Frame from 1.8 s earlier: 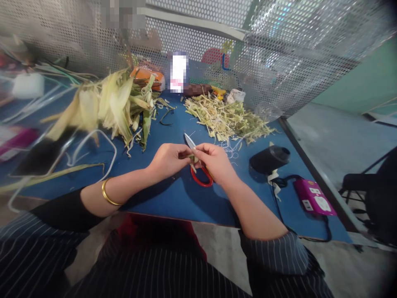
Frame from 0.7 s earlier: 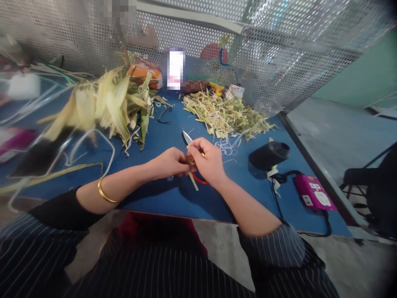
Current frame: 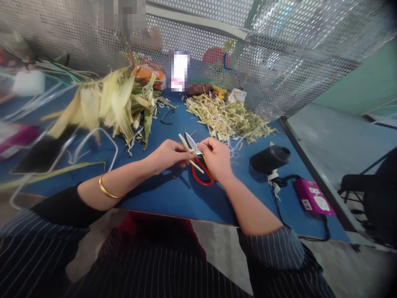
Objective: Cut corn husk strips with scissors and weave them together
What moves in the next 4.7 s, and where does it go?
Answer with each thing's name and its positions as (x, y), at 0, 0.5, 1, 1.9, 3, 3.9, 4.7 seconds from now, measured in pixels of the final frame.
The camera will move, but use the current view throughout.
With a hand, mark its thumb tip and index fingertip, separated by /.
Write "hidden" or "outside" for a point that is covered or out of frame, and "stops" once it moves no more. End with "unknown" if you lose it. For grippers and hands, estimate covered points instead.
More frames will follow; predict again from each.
woven corn husk strips: (192, 155) (190, 140) (186, 139) (188, 138) (192, 154) (193, 155) (190, 146)
left hand: (197, 157)/(193, 160) (194, 139)/(194, 140) (192, 136)/(191, 137) (193, 141)/(191, 139) (199, 157)/(195, 162) (198, 160)/(194, 167) (195, 144)/(193, 152)
right hand: (201, 143)/(201, 149) (182, 152)/(180, 158) (179, 159)/(178, 167) (197, 147)/(197, 152) (200, 143)/(199, 142) (202, 141)/(201, 141) (211, 138)/(212, 131)

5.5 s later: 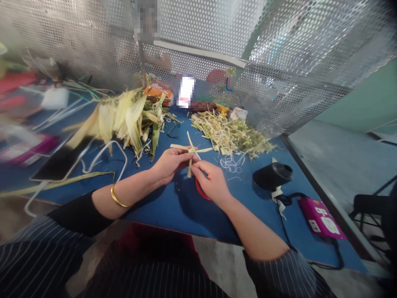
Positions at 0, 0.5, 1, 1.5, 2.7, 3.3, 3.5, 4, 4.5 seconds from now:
woven corn husk strips: (192, 151) (174, 144) (175, 148) (172, 142) (180, 153) (180, 154) (179, 154) (178, 153) (184, 162)
left hand: (195, 155)/(196, 156) (176, 146)/(179, 144) (178, 149)/(181, 148) (175, 144)/(178, 141) (184, 155)/(186, 154) (185, 155)/(181, 155) (184, 156)/(181, 159) (183, 151)/(180, 155) (187, 160)/(180, 169)
right hand: (194, 169)/(193, 176) (194, 115)/(185, 103) (188, 108)/(184, 100) (191, 102)/(193, 97) (188, 155)/(187, 155) (190, 158)/(190, 163) (186, 161)/(189, 167) (185, 162)/(188, 170) (188, 154)/(189, 157)

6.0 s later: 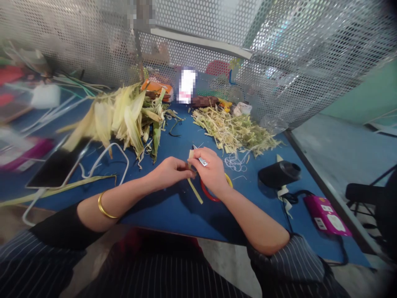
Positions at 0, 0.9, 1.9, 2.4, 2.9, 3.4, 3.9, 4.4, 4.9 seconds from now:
woven corn husk strips: (190, 169) (185, 157) (190, 166) (184, 157) stops
left hand: (195, 174)/(189, 180) (190, 157)/(188, 161) (195, 167)/(191, 172) (189, 157)/(187, 160) (189, 159)/(189, 154) (190, 159)/(189, 155) (189, 160)/(191, 153) (191, 157)/(189, 156) (188, 151)/(190, 154)
right hand: (193, 158)/(192, 161) (191, 168)/(193, 172) (196, 153)/(197, 158) (191, 162)/(195, 166) (190, 167)/(182, 162) (187, 172)/(184, 173) (186, 173)/(180, 167) (189, 164)/(192, 170) (196, 158)/(194, 159)

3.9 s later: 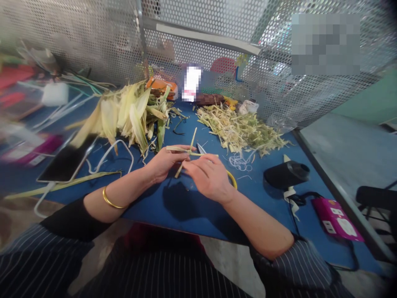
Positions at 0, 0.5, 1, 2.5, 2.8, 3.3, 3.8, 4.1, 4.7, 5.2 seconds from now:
woven corn husk strips: (189, 153) (189, 152) (190, 152) (190, 161) (191, 164) (192, 165) (193, 163) (190, 156) (191, 158) (194, 168)
left hand: (193, 157)/(196, 151) (195, 155)/(193, 154) (193, 149)/(194, 152) (196, 159)/(195, 162) (197, 163)/(196, 168) (197, 164)/(197, 169) (197, 160)/(197, 167) (195, 154)/(195, 159) (196, 158)/(197, 159) (201, 168)/(198, 173)
right hand: (191, 171)/(184, 165) (194, 162)/(196, 168) (200, 156)/(198, 157) (202, 154)/(199, 154) (200, 156)/(201, 158) (201, 155)/(202, 159) (204, 151)/(200, 151) (202, 154)/(205, 158) (198, 154)/(199, 157) (202, 153)/(203, 148)

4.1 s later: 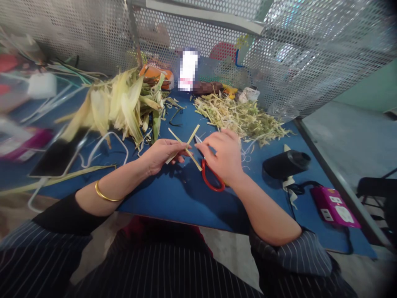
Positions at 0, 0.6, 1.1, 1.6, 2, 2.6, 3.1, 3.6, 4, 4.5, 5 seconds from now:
woven corn husk strips: (186, 147) (187, 150) (191, 160) (192, 168) (191, 158) (188, 148) (188, 147) (192, 147) (192, 150) (184, 146) (191, 152)
left hand: (190, 145)/(191, 150) (192, 150)/(193, 150) (197, 160)/(195, 165) (199, 167)/(196, 175) (196, 159)/(193, 167) (186, 151)/(191, 152) (191, 148)/(194, 148) (192, 151)/(195, 147) (193, 149)/(195, 146) (188, 145)/(184, 143) (194, 155)/(196, 150)
right hand: (198, 145)/(201, 149) (194, 145)/(196, 149) (198, 144)/(199, 139) (193, 150)/(197, 156) (200, 146)/(201, 149) (193, 153)/(191, 156) (185, 162)/(177, 160) (185, 161)/(181, 163) (195, 150)/(195, 152) (193, 155)/(185, 155) (196, 148)/(197, 152)

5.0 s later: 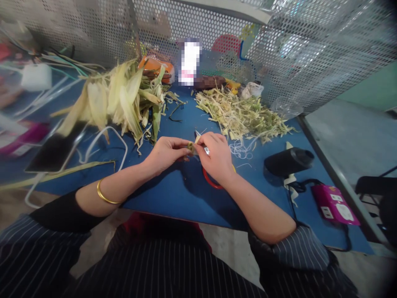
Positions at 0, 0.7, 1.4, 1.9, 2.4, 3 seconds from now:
woven corn husk strips: (192, 148) (188, 139) (189, 140) (192, 146) (190, 142) (189, 143)
left hand: (195, 151)/(197, 146) (190, 140)/(191, 140) (191, 141)/(190, 137) (195, 149)/(195, 144) (192, 142)/(190, 139) (193, 142)/(189, 139)

